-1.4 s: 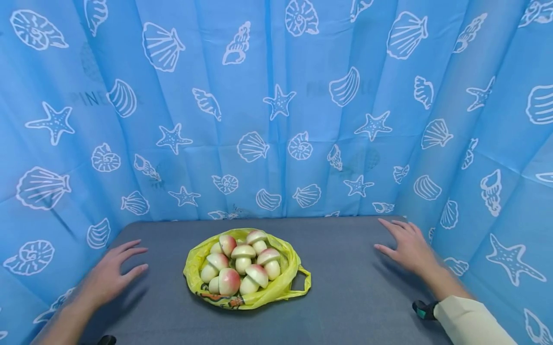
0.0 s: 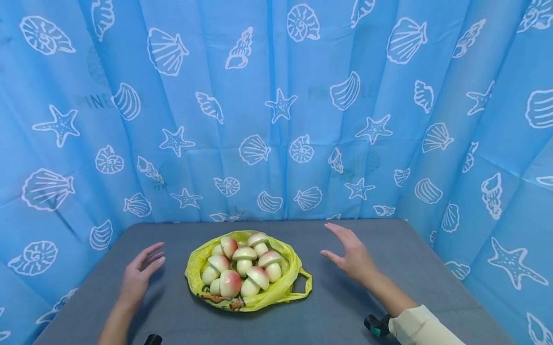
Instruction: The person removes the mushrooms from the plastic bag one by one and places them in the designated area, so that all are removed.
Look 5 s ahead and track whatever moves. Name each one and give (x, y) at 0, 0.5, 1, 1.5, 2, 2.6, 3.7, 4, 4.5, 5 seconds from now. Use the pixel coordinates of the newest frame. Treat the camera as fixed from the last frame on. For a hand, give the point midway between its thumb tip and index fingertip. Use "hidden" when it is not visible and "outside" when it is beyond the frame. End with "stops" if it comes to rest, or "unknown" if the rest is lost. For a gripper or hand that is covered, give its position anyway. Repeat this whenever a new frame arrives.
white mushroom with pink cap: (271, 265) (271, 265) (271, 265) (271, 265) (270, 264) (269, 266) (278, 242) (284, 228) (296, 203) (306, 207)
left hand: (167, 249) (186, 245) (195, 251) (201, 259) (205, 263) stops
right hand: (328, 239) (304, 243) (286, 247) (272, 254) (266, 260) (267, 263) (277, 239) (284, 223) (298, 199) (308, 203)

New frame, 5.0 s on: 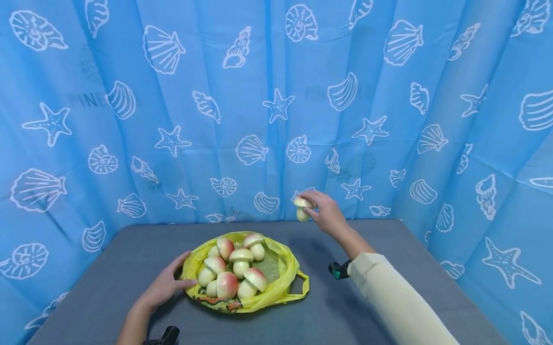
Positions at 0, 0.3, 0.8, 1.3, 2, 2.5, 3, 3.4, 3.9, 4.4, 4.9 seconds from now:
white mushroom with pink cap: (303, 208) (305, 217) (309, 227) (307, 231) (304, 231) (304, 231) (305, 231) (306, 231) (308, 233) (305, 231) (304, 231)
right hand: (306, 203) (309, 212) (313, 221) stops

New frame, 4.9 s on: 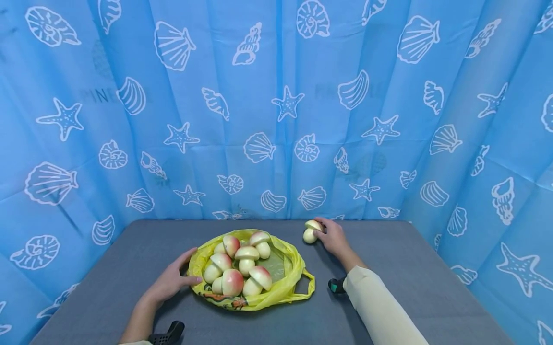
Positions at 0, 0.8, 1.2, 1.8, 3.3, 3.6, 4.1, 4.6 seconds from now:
right hand: (320, 225) (319, 217) (314, 215) (297, 218) (259, 259) (256, 270) (257, 278) (260, 271)

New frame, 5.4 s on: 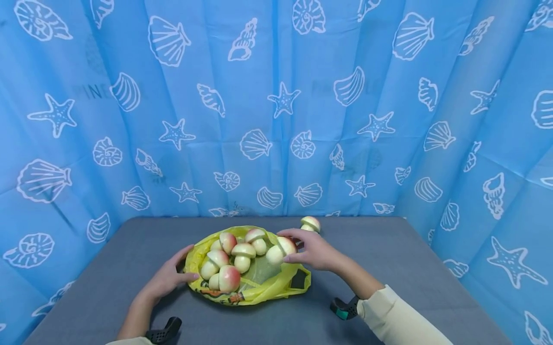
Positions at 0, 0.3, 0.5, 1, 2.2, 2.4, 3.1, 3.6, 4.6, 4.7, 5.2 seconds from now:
white mushroom with pink cap: (281, 249) (296, 246) (305, 245) (323, 251) (337, 243) (336, 239) (335, 235) (333, 231) (329, 225) stops
right hand: (285, 247) (300, 244) (309, 243) (327, 249) (344, 240) (343, 236) (343, 229) (340, 225) (336, 220) stops

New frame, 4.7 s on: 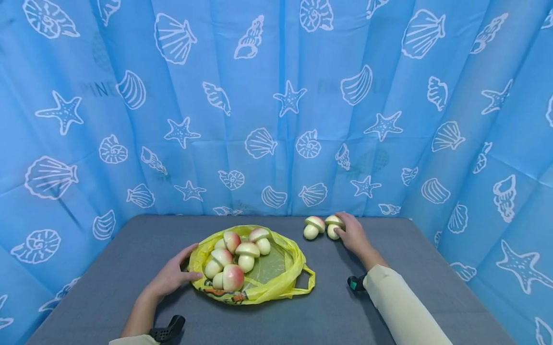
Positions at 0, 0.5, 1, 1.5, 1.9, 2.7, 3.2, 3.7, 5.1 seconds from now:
right hand: (341, 221) (341, 221) (340, 223) (340, 222) (340, 219) (321, 206) (299, 205) (279, 212) (263, 240)

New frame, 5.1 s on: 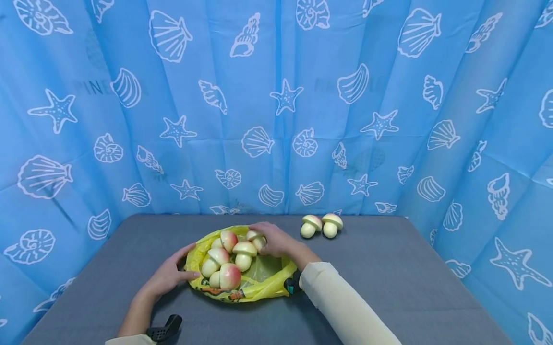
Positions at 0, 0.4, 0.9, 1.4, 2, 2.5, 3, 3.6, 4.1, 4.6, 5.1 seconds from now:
white mushroom with pink cap: (257, 239) (257, 238) (261, 232) (275, 220) (294, 216) (313, 218) (333, 223) (350, 232) (357, 234) (357, 229) (358, 227)
right hand: (260, 239) (261, 240) (265, 232) (277, 219) (298, 216) (317, 217) (339, 223) (355, 233) (362, 236) (363, 228) (363, 224)

